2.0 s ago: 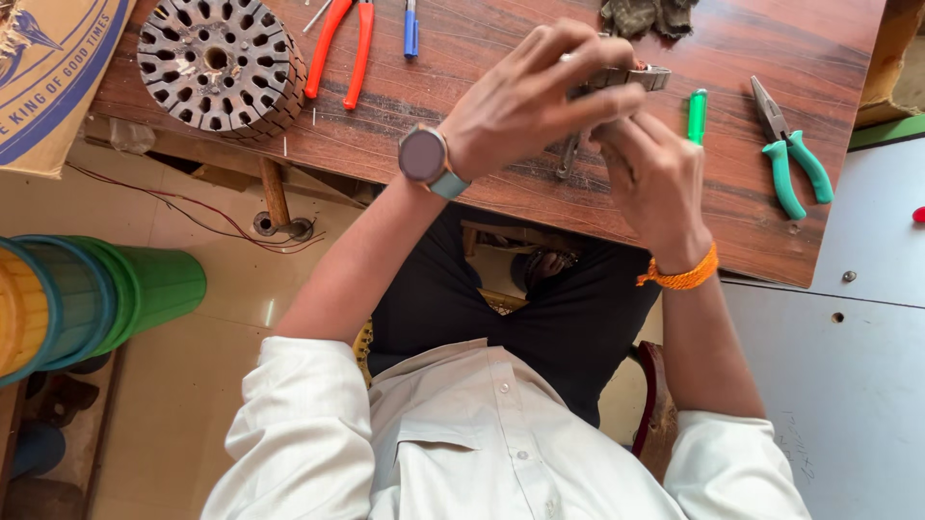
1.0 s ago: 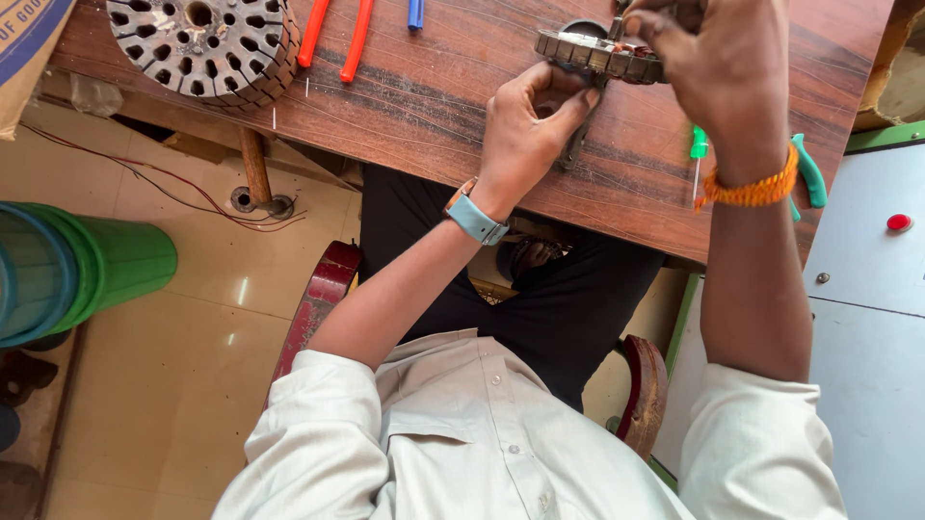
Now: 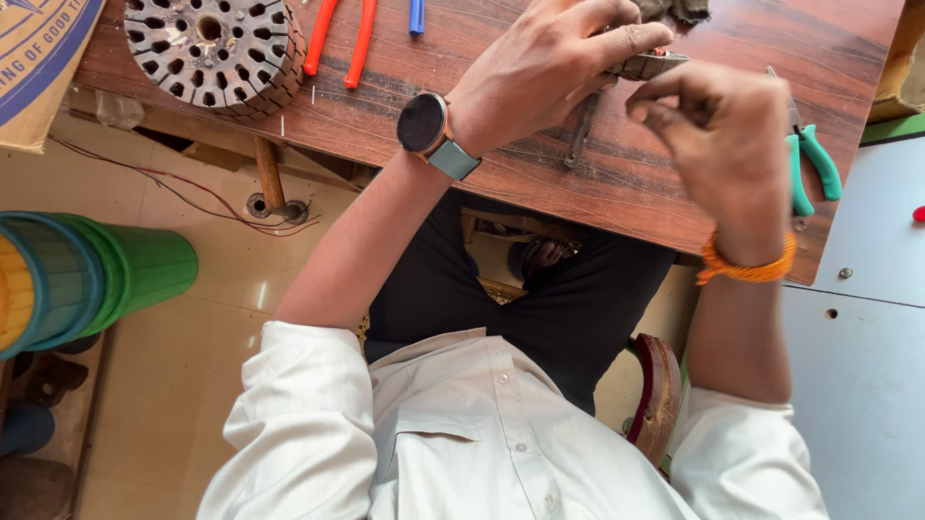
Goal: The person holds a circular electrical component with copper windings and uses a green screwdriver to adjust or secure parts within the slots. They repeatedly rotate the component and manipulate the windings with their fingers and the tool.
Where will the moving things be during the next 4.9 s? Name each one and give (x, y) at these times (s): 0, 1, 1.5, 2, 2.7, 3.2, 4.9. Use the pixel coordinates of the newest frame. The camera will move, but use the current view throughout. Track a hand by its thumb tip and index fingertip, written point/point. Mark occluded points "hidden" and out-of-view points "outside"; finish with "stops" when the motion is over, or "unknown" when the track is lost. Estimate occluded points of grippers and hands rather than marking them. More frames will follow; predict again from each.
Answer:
circular stator with copper windings: (624, 62) (591, 48) (566, 30) (570, 43) (606, 50) (595, 40) (623, 30)
thin copper wire strand: hidden (605, 53) (576, 10) (577, 13) hidden hidden hidden
left hand: (594, 65)/(666, 17) (583, 102)/(584, 88) (552, 78)/(558, 74) (547, 74)/(559, 69) (585, 61)/(625, 3) (582, 56)/(609, 13) (590, 49)/(627, 3)
right hand: (643, 107)/(641, 98) (618, 54)/(630, 62) outside outside (690, 39)/(704, 31) (597, 100)/(601, 91) (730, 6)/(745, 1)

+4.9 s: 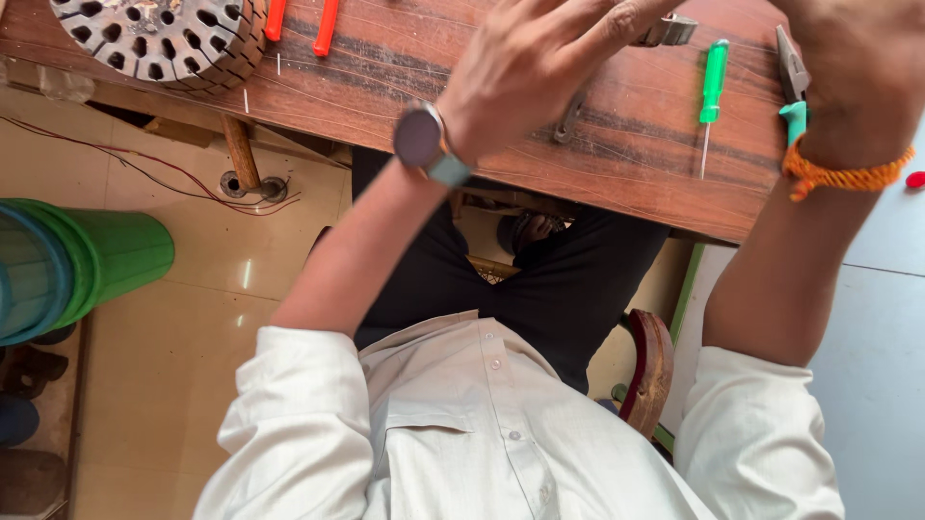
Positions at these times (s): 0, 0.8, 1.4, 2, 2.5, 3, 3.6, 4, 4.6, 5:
circular stator with copper windings: (636, 26) (635, 45) (597, 28) (598, 22) (628, 21) (661, 32) (640, 36) (625, 44) (628, 35) (681, 42)
thin copper wire strand: hidden hidden hidden hidden hidden (664, 96) (660, 149) (643, 19) outside (667, 14)
left hand: (597, 46)/outside (584, 96)/(615, 76) (587, 91)/(582, 89) (580, 77)/(580, 76) (624, 66)/(645, 30) (622, 44)/outside (597, 117)/(604, 108) (603, 91)/(594, 94) (602, 65)/(600, 63) (650, 59)/(709, 7)
right hand: (761, 0)/outside (608, 128)/(606, 125) (649, 26)/(667, 35) outside outside (671, 101)/(680, 96) (662, 145)/(675, 142) (665, 14)/(665, 5) outside outside

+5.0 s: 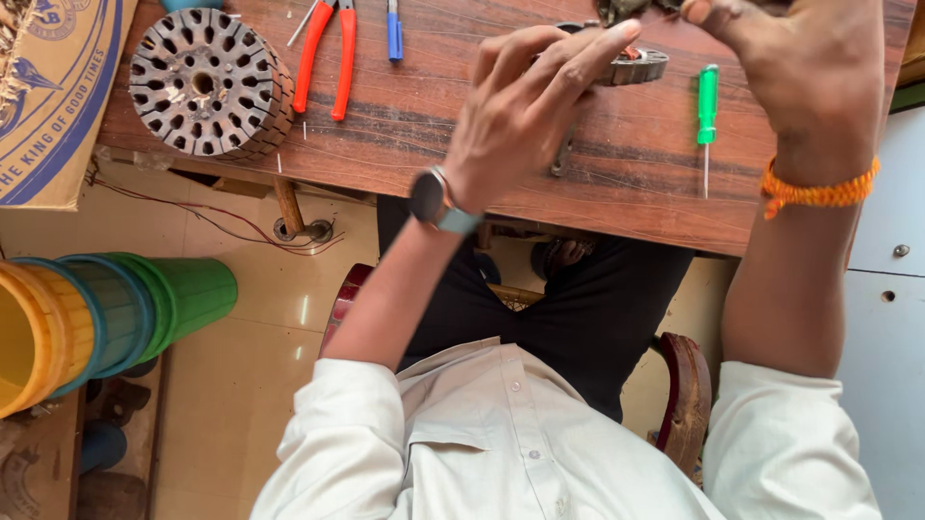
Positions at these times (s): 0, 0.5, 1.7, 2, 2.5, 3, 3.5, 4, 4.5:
circular stator with copper windings: (604, 65) (587, 73) (574, 63) (547, 77) (545, 71) (560, 92) (590, 87) (573, 88) (567, 79)
thin copper wire strand: (595, 42) (617, 67) hidden hidden hidden (613, 32) (602, 86) hidden hidden
left hand: (586, 82)/(610, 35) (566, 88)/(598, 20) (569, 121)/(564, 117) (549, 115)/(543, 116) (542, 116)/(538, 114) (559, 123)/(557, 90) (577, 108)/(626, 28) (556, 116)/(599, 89) (553, 143)/(548, 133)
right hand: (691, 14)/(698, 8) (632, 66)/(647, 55) (621, 113)/(625, 120) (586, 56)/(584, 62) (597, 30)/(592, 39) (668, 16)/(663, 13) (611, 91)/(621, 90) (573, 144)/(576, 145) (609, 141)/(614, 146)

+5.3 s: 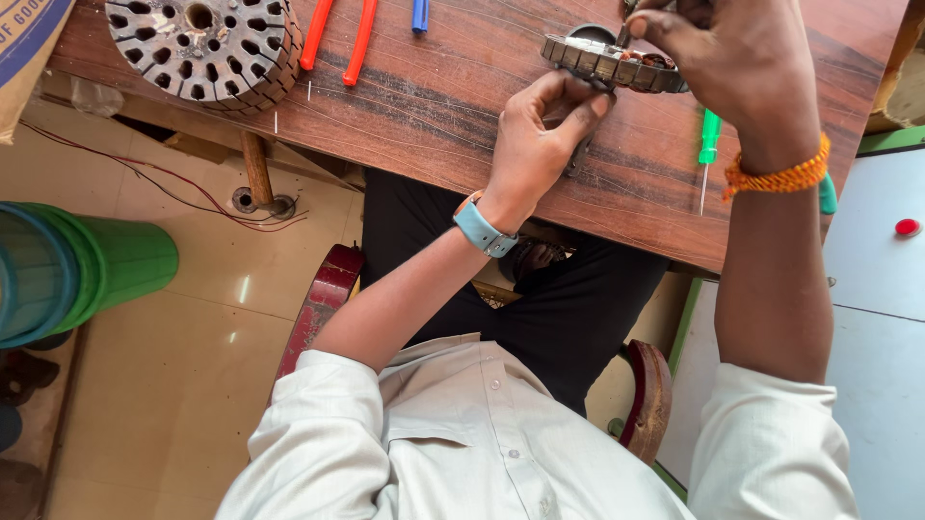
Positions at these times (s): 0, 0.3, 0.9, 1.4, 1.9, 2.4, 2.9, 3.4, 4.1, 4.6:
circular stator with copper windings: (614, 65) (627, 61) (651, 72) (631, 80) (629, 89) (630, 84) (605, 69) (627, 70) (642, 83) (630, 76)
thin copper wire strand: (626, 38) (642, 52) (681, 88) (665, 93) (648, 76) (635, 62) (621, 48) (655, 36) (660, 95) hidden
left hand: (604, 101)/(600, 104) (614, 98)/(608, 89) (625, 85)/(690, 6) (624, 91)/(672, 14) (608, 132)/(627, 124) (602, 146)/(606, 133) (574, 107)/(589, 99) (605, 112)/(606, 95) (618, 94)/(675, 41) (597, 149)/(615, 136)

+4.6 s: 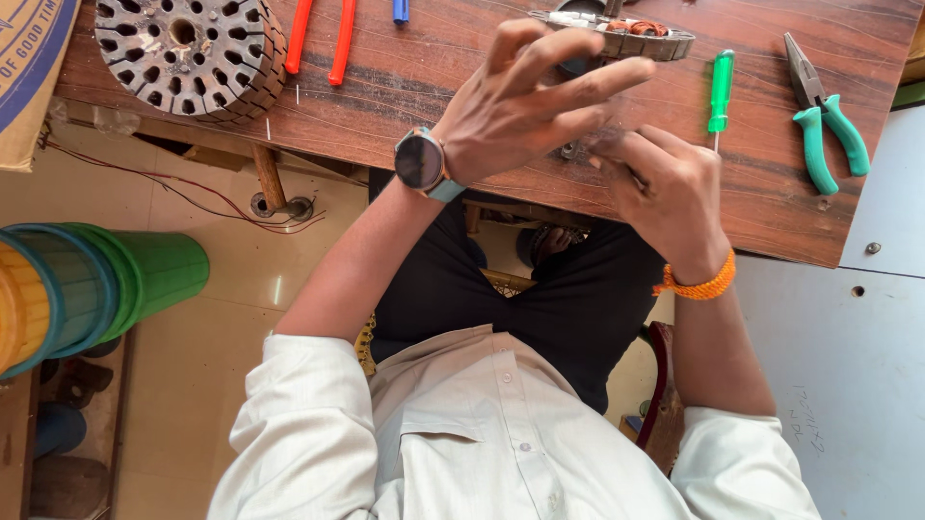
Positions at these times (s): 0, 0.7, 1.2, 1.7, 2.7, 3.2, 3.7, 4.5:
circular stator with copper windings: (613, 36) (597, 39) (623, 31) (635, 42) (593, 44) (598, 31) (634, 39) (621, 45)
left hand: (585, 120)/(602, 103) (583, 87)/(585, 77) (602, 65)/(618, 14) (607, 66)/(641, 6) (583, 105)/(583, 93) (589, 76)/(588, 65) (609, 60)/outside (605, 63)/(627, 10)
right hand: (606, 151)/(606, 152) (657, 10)/(655, 20) (734, 12)/(729, 13) (673, 72)/(674, 67) (634, 60)/(645, 65) unknown

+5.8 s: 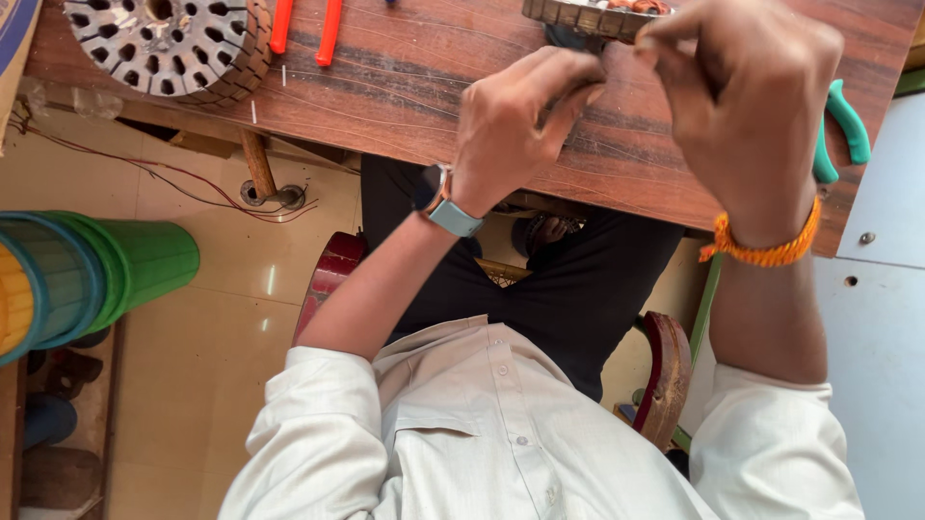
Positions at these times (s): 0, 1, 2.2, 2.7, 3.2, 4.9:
circular stator with copper windings: (598, 17) (611, 8) (609, 25) (591, 24) (600, 16) (608, 38)
left hand: (592, 87)/(595, 66) (611, 60)/(614, 1) (567, 103)/(589, 85) (583, 76)/(583, 61) (587, 52)/(591, 38) (592, 111)/(595, 94)
right hand: (658, 38)/(667, 51) outside (617, 135)/(615, 135) outside/(655, 16) unknown

